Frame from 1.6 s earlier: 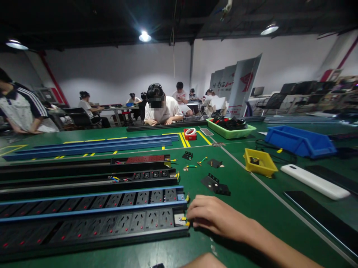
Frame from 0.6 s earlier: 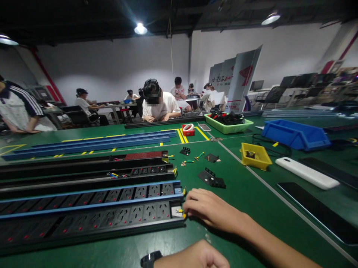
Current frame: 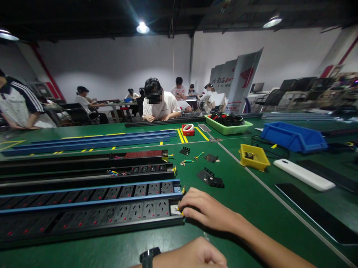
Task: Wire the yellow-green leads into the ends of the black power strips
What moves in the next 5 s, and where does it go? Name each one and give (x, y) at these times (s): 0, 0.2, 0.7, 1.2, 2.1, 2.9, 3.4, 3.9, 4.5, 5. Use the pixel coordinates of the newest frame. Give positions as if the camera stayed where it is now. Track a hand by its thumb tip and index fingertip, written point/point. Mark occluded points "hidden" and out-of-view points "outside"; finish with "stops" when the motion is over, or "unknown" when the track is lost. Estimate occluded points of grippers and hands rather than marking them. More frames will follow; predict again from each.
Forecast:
right hand: (182, 213)/(177, 212) (181, 216)/(173, 213) (187, 206)/(178, 204) (216, 162)/(215, 168) (229, 159)/(228, 156) (199, 192)/(196, 194) (193, 213)/(183, 205) (186, 218)/(183, 207) (185, 215)/(181, 215) (184, 215)/(181, 209)

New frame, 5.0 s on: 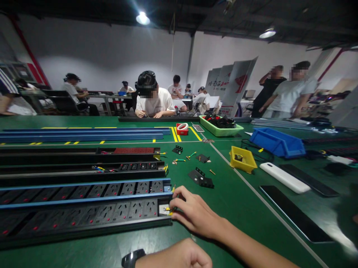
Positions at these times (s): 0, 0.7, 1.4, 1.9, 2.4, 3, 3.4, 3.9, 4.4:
right hand: (173, 215)/(170, 209) (178, 205)/(176, 205) (179, 206)/(176, 205) (176, 205)/(177, 208) stops

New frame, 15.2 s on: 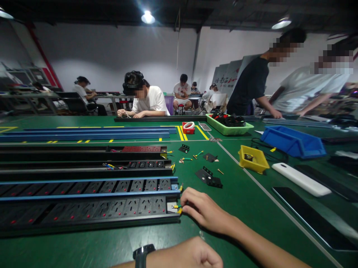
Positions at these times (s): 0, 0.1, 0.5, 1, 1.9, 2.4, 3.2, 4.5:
right hand: (183, 208)/(182, 209) (183, 208)/(182, 211) (183, 207)/(183, 212) (183, 208)/(181, 209) (185, 213)/(184, 212) stops

